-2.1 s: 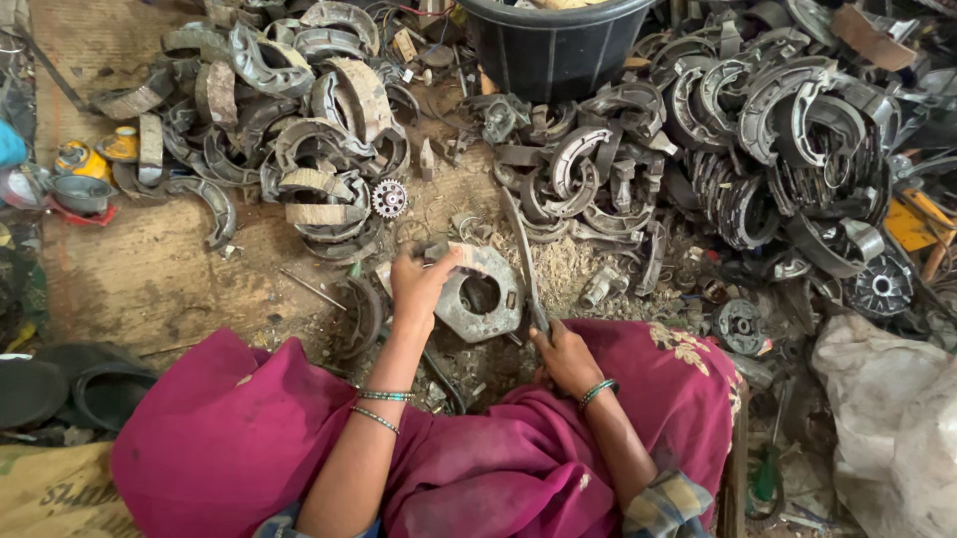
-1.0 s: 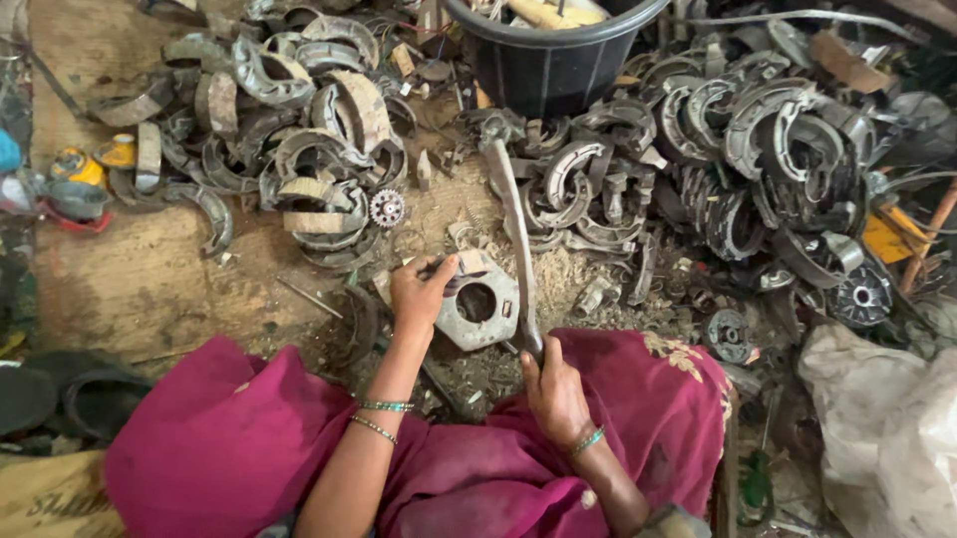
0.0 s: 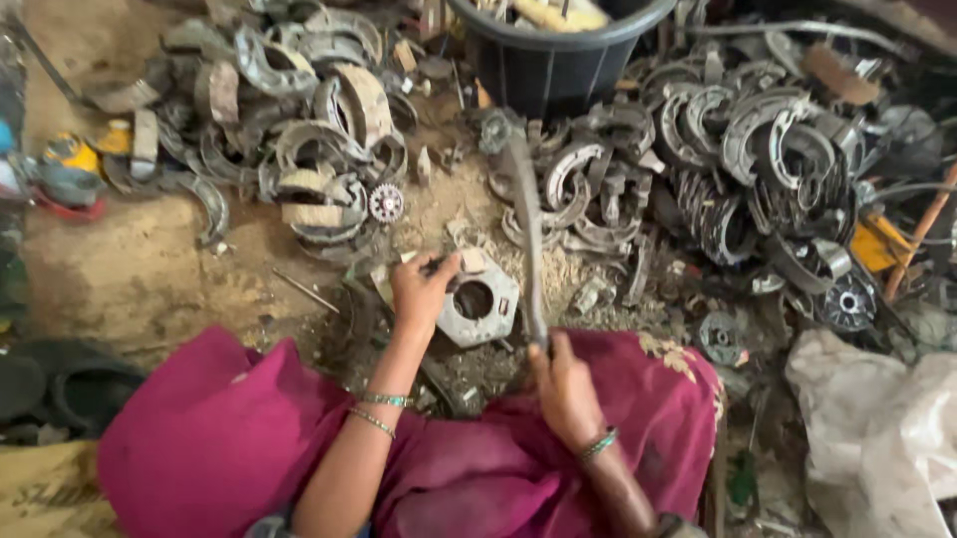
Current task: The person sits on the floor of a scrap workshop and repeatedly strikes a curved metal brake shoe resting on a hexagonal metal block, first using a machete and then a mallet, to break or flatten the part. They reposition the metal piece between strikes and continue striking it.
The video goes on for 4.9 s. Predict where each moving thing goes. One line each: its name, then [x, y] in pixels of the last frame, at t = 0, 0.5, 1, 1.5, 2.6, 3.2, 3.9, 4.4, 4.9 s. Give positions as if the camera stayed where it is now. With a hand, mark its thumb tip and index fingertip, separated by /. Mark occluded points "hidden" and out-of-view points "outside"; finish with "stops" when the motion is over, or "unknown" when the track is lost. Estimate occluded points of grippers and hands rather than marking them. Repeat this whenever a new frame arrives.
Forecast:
long metal machete: [531, 239] [487, 258] [485, 261] [496, 253] [629, 210] [642, 223] [484, 252] [639, 211] [810, 306]
right hand: [538, 353]/[546, 349] [507, 357]/[523, 339] [494, 344]/[513, 337] [520, 345]/[530, 341] [560, 330]/[548, 340] [558, 314]/[560, 313] [498, 330]/[516, 323] [560, 319]/[559, 314] [623, 329]/[613, 317]

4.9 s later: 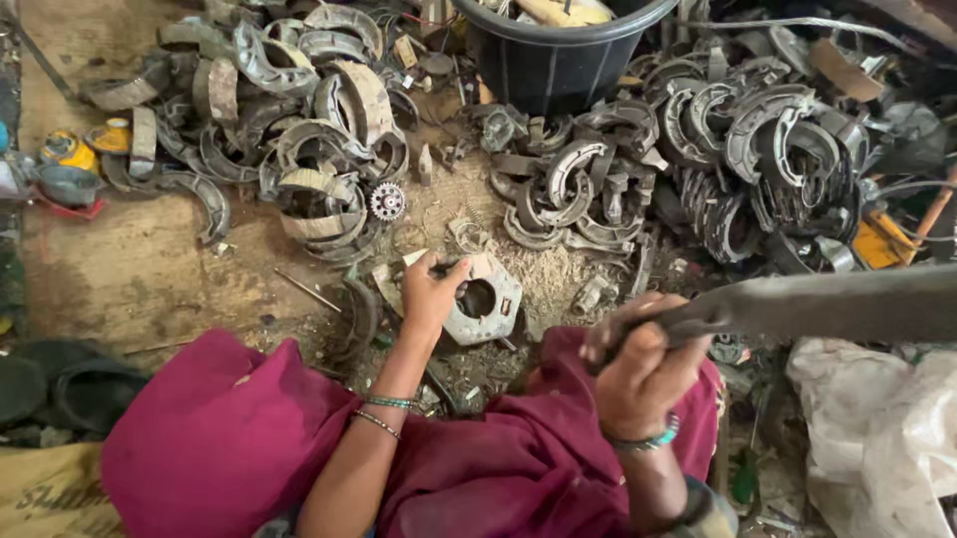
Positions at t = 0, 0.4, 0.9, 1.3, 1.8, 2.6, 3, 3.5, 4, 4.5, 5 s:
long metal machete: [815, 306] [596, 183] [500, 254] [683, 259] [804, 333] [486, 260] [816, 305] [745, 197] [578, 180] [532, 242] [496, 264]
left hand: [466, 265]/[454, 267] [463, 260]/[457, 269] [472, 270]/[460, 270] [466, 259]/[456, 261] [465, 262]/[452, 268] [456, 259]/[449, 262] [461, 262]/[453, 270] [464, 263]/[456, 269] [466, 262]/[454, 269] [458, 259]/[442, 262] [443, 265]/[440, 264]
right hand: [626, 328]/[616, 317] [574, 324]/[576, 324] [516, 345]/[531, 328] [560, 330]/[564, 331] [629, 349]/[614, 337] [508, 331]/[521, 326] [664, 345]/[649, 335] [611, 314]/[607, 309] [558, 327]/[567, 327] [532, 322]/[540, 322] [504, 334]/[521, 326]

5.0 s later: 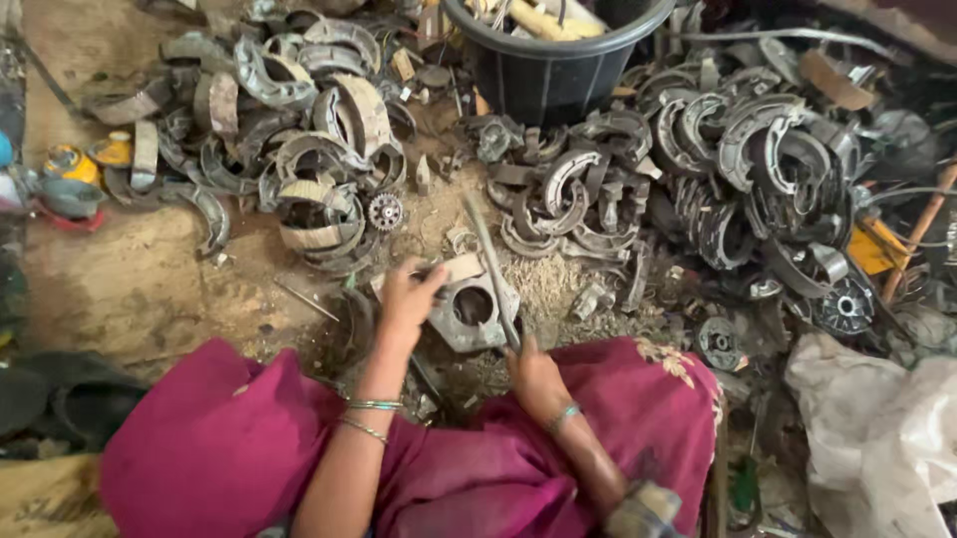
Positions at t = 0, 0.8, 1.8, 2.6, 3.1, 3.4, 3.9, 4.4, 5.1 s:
long metal machete: [493, 272] [551, 191] [486, 273] [632, 181] [509, 212] [796, 289] [803, 264] [531, 229] [487, 264]
left hand: [442, 273]/[438, 273] [442, 278]/[436, 282] [440, 275]/[437, 275] [444, 272]/[435, 283] [447, 279]/[443, 284] [450, 278]/[441, 285] [449, 276]/[439, 285] [429, 270]/[424, 267] [466, 289]/[453, 267]
right hand: [502, 342]/[519, 334] [542, 335]/[547, 337] [509, 346]/[522, 343] [577, 327]/[580, 331] [518, 326]/[533, 322] [623, 326]/[615, 311] [649, 313]/[634, 303] [528, 341]/[537, 349] [502, 350]/[516, 339]

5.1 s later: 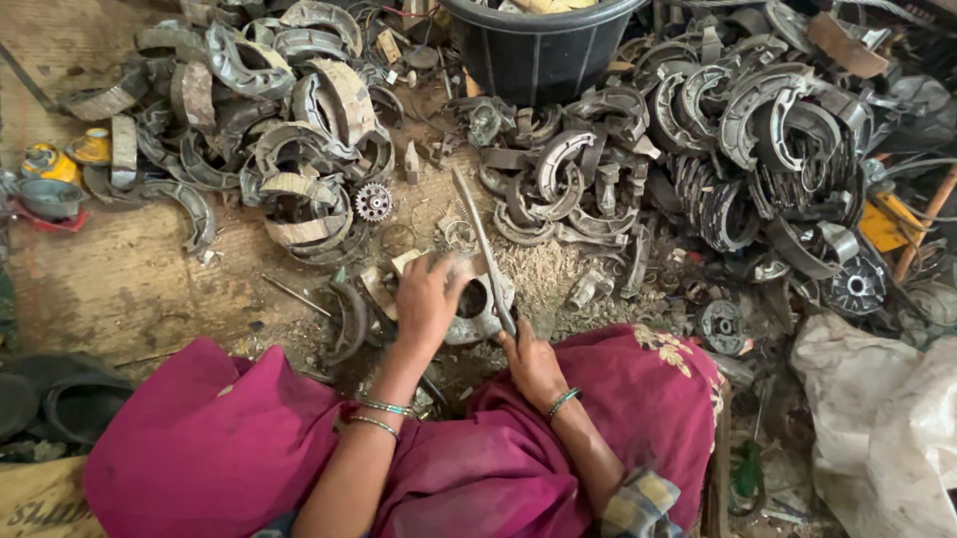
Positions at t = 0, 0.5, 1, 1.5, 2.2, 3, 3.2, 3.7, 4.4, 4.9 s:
long metal machete: [486, 251] [665, 180] [549, 213] [516, 253] [546, 214] [809, 257] [494, 267] [698, 198] [490, 259] [704, 202]
right hand: [503, 338]/[517, 326] [559, 320]/[555, 316] [547, 316]/[549, 318] [526, 333]/[530, 335] [545, 317]/[551, 303] [636, 308]/[613, 302] [502, 330]/[516, 329] [579, 297]/[569, 295] [504, 319]/[515, 317] [601, 291]/[574, 308]

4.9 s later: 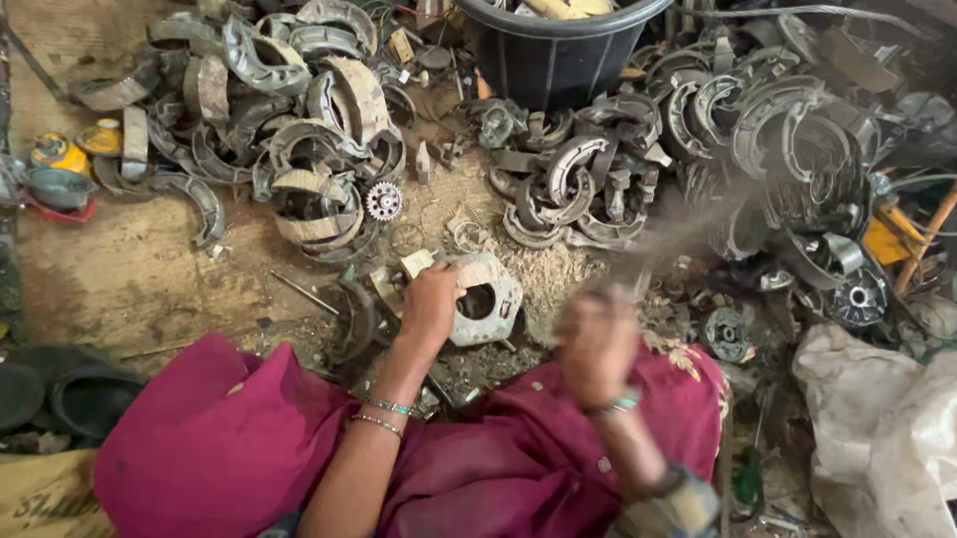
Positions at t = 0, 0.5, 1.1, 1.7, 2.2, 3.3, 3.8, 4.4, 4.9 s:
long metal machete: [710, 209] [810, 216] [740, 164] [510, 265] [505, 267] [469, 261] [484, 253] [471, 261] [475, 263]
curved metal brake shoe: [468, 273] [470, 272] [465, 268] [460, 269] [452, 260] [448, 272] [457, 276] [450, 272] [448, 271]
left hand: [460, 290]/[460, 265] [461, 292]/[457, 273] [458, 286]/[455, 270] [458, 290]/[443, 261] [440, 244]/[436, 270] [432, 248]/[433, 280] [447, 252]/[436, 284] [437, 247]/[430, 281] [431, 245]/[427, 281]
right hand: [605, 295]/[577, 310] [638, 300]/[626, 290] [610, 313]/[597, 316] [511, 342]/[515, 337] [505, 336]/[515, 346] [486, 337]/[503, 334] [498, 335]/[514, 333] [492, 336]/[508, 332] [494, 331]/[511, 322]

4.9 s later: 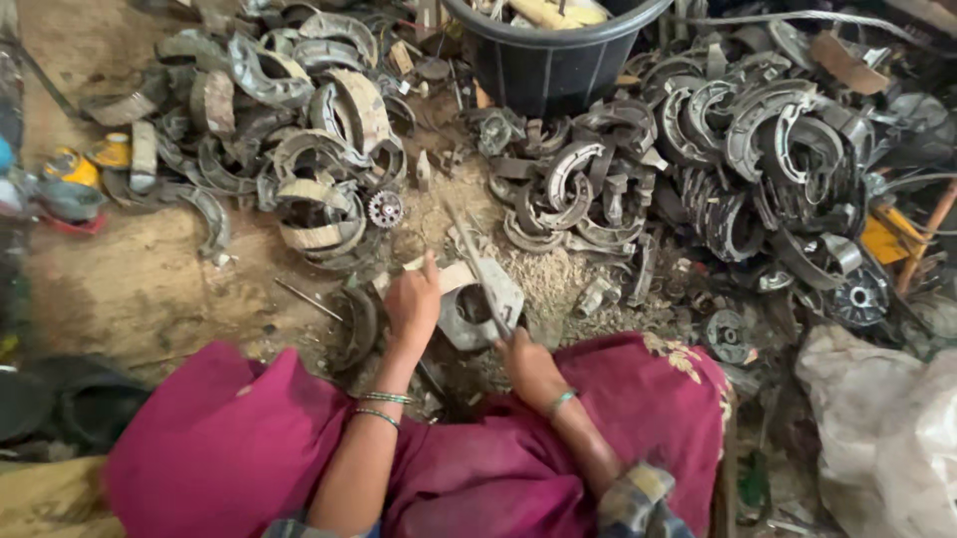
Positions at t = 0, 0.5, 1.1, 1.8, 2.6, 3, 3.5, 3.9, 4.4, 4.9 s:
long metal machete: [477, 271] [481, 265] [489, 279] [504, 242] [491, 260] [490, 266] [493, 265] [520, 233] [524, 231] [509, 252]
curved metal brake shoe: [450, 278] [458, 280] [456, 280] [468, 269] stops
left hand: [433, 253]/[429, 288] [439, 257]/[433, 290] [440, 256]/[432, 291] [466, 297]/[457, 280] [465, 301]/[454, 292] [464, 301]/[455, 291] [459, 304]/[450, 294] [463, 303]/[456, 294] [465, 300]/[458, 296] [469, 300]/[459, 285]
right hand: [496, 337]/[513, 329] [504, 338]/[517, 332] [510, 347]/[523, 342] [515, 335]/[523, 332] [502, 337]/[519, 331] [500, 337]/[511, 338] [502, 337]/[512, 340] [515, 333]/[524, 325] [522, 335]/[538, 318] [514, 340]/[526, 336]

